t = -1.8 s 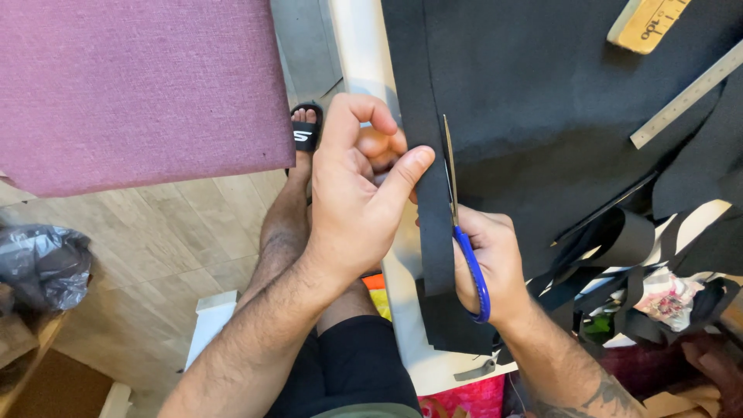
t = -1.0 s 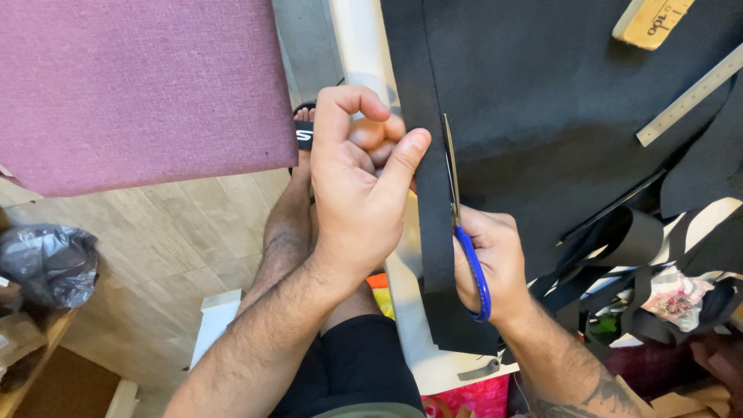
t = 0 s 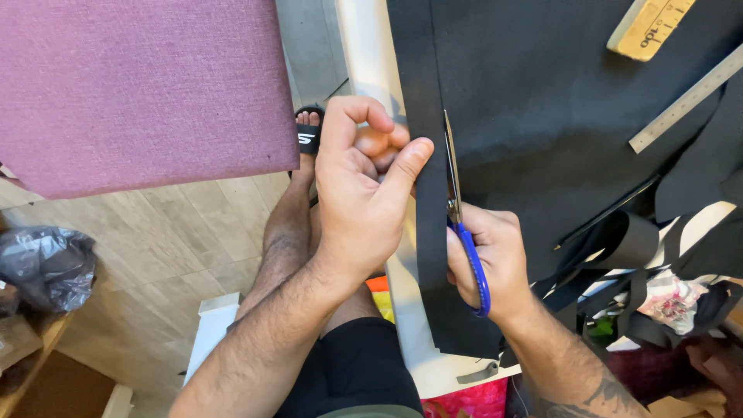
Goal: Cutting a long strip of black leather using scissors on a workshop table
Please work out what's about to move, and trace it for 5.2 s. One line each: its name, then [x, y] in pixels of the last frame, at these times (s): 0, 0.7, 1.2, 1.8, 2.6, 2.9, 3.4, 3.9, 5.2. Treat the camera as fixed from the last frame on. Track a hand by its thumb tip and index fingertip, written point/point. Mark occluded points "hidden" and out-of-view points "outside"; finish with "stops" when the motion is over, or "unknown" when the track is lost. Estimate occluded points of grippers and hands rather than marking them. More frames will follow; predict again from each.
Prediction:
blue-handled scissors: [456, 216] [457, 202] [459, 202] [459, 188] [457, 167] [459, 168] [462, 172] [507, 237] [457, 171]
long black leather strip: [431, 195] [428, 194] [429, 173] [425, 166] [422, 160] [424, 161] [423, 171] [420, 175] [431, 129]
left hand: [423, 142]/[387, 133] [425, 144]/[386, 134] [415, 97]/[384, 82] [420, 101]/[386, 89] [422, 105]/[386, 90] [422, 106]/[389, 90] [422, 109]/[386, 93] [391, 92]/[366, 81] [418, 76]/[400, 5]
right hand: [434, 225]/[438, 252] [435, 209]/[447, 243] [437, 219]/[427, 225] [437, 199]/[440, 229] [435, 189]/[444, 223] [432, 180]/[448, 228] [441, 187]/[452, 227] [483, 258]/[462, 237] [433, 187]/[434, 206]

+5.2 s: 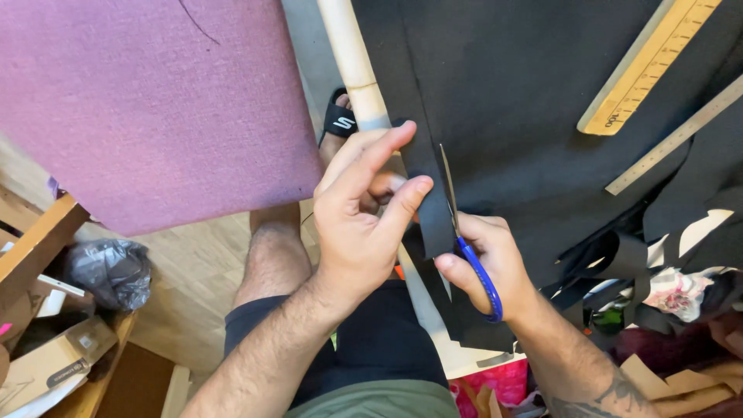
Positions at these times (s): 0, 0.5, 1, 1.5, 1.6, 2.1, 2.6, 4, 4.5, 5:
blue-handled scissors: [459, 236] [463, 228] [461, 229] [461, 228] [462, 227] [464, 228] [464, 228] [465, 228] [464, 226] [472, 216]
long black leather strip: [435, 221] [442, 218] [442, 219] [442, 220] [442, 221] [443, 222] [443, 222] [440, 222] [442, 216] [444, 205]
left hand: [424, 179]/[408, 131] [436, 192]/[412, 126] [438, 192]/[414, 128] [436, 193]/[414, 129] [437, 194]/[412, 128] [439, 196]/[415, 130] [439, 196]/[415, 131] [437, 198]/[412, 131] [427, 188]/[382, 102] [419, 153]/[372, 81]
right hand: [440, 259]/[443, 257] [443, 251]/[449, 259] [442, 245]/[448, 255] [441, 248]/[449, 258] [442, 252]/[442, 248] [445, 244]/[444, 249] [444, 244]/[450, 255] [447, 238]/[456, 257] [447, 238]/[462, 256] [451, 247]/[457, 256]

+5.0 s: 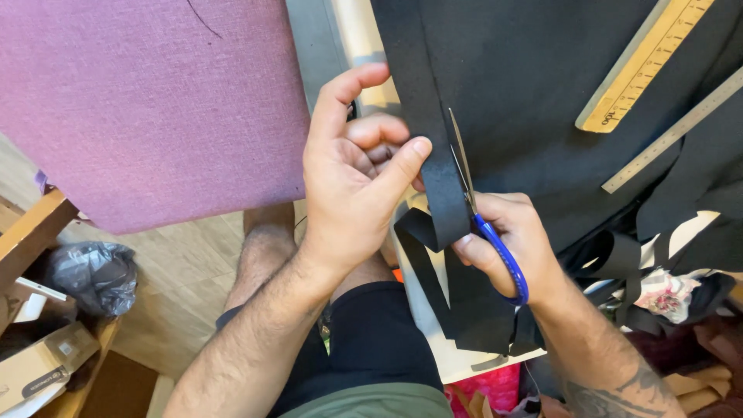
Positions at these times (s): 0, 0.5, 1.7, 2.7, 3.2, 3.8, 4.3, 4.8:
blue-handled scissors: [475, 209] [472, 206] [468, 199] [466, 196] [471, 199] [470, 183] stops
long black leather strip: [447, 200] [446, 195] [444, 198] [444, 200] [449, 194] [445, 183] stops
left hand: [425, 143]/[381, 72] [426, 145]/[384, 70] [425, 146]/[375, 59] [427, 146]/[381, 65] [412, 89]/[342, 3] [416, 97]/outside [417, 98]/outside [405, 75]/outside
right hand: [454, 239]/[460, 249] [451, 224]/[441, 222] [435, 219]/[421, 191] [443, 205]/[424, 194] [446, 206]/[436, 212] [439, 200]/[428, 192] [437, 192]/[441, 209] [435, 197]/[439, 209]

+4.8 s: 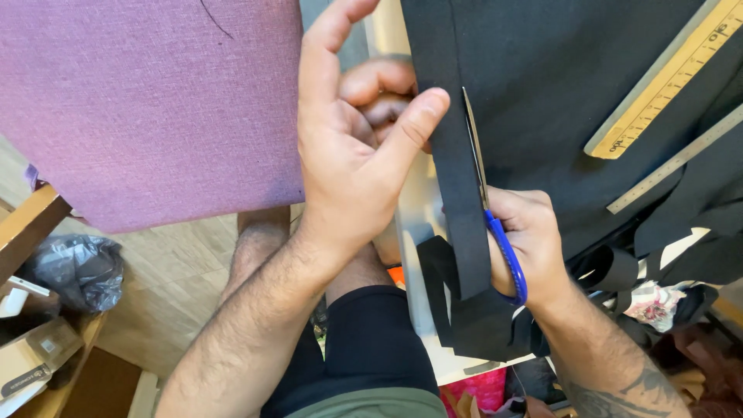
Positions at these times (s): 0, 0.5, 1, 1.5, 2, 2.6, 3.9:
blue-handled scissors: [486, 206] [489, 186] [486, 184] [484, 185] [482, 166] [481, 170] [480, 148]
long black leather strip: [464, 203] [463, 192] [461, 190] [460, 191] [453, 184] [452, 184] [452, 155]
left hand: [436, 97]/[369, 10] [439, 96]/outside [441, 99]/[377, 0] [441, 102]/outside [443, 105]/[380, 2] [442, 105]/[377, 1] [432, 37]/outside
right hand: [454, 216]/[455, 226] [452, 205]/[442, 194] [455, 189]/[439, 180] [456, 191]/[450, 208] [448, 185]/[446, 190] [458, 180]/[458, 211] [449, 160]/[439, 173]

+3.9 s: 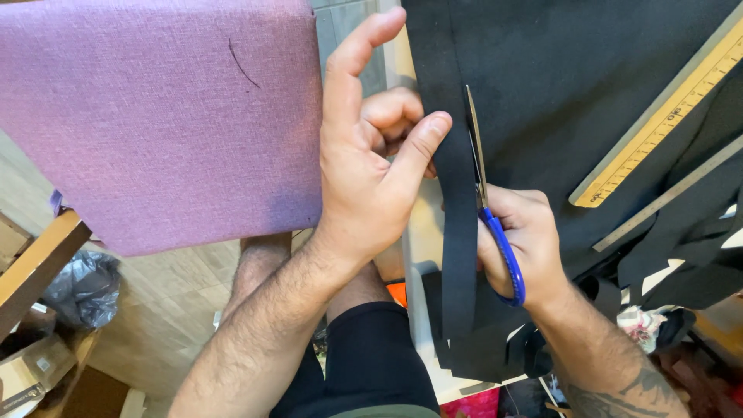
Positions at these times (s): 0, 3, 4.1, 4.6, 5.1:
blue-handled scissors: [483, 202] [520, 112] [522, 116] [547, 116] [551, 100]
long black leather strip: [460, 209] [479, 171] [479, 171] [485, 98] [492, 101]
right hand: [457, 214]/[447, 219] [497, 131]/[507, 183] [498, 132]/[496, 169] [544, 139]/[508, 154] [539, 112]/[531, 165]

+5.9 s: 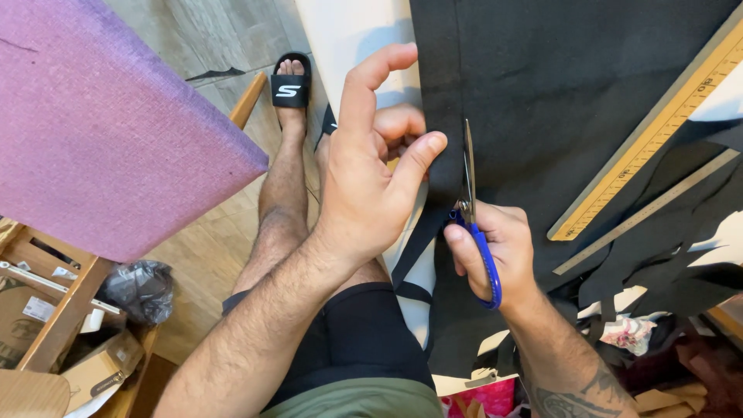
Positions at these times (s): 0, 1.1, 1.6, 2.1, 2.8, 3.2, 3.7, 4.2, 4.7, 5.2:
blue-handled scissors: [469, 215] [470, 201] [472, 193] [472, 179] [470, 183] [469, 182] [475, 155] [472, 161] [472, 161] [471, 155]
long black leather strip: [439, 203] [442, 199] [445, 176] [446, 167] [443, 170] [441, 169] [444, 146] [445, 148] [445, 149] [443, 130]
left hand: [436, 137]/[406, 56] [441, 139]/[408, 56] [440, 98]/[399, 14] [438, 105]/[401, 21] [438, 109]/[402, 29] [447, 80]/outside [440, 68]/outside [440, 78]/outside [441, 80]/outside [436, 39]/outside
right hand: [449, 228]/[462, 259] [448, 214]/[464, 252] [453, 214]/[455, 241] [450, 203]/[455, 226] [447, 197]/[459, 228] [448, 194]/[468, 238] [455, 181]/[457, 212] [446, 174]/[460, 210] stops

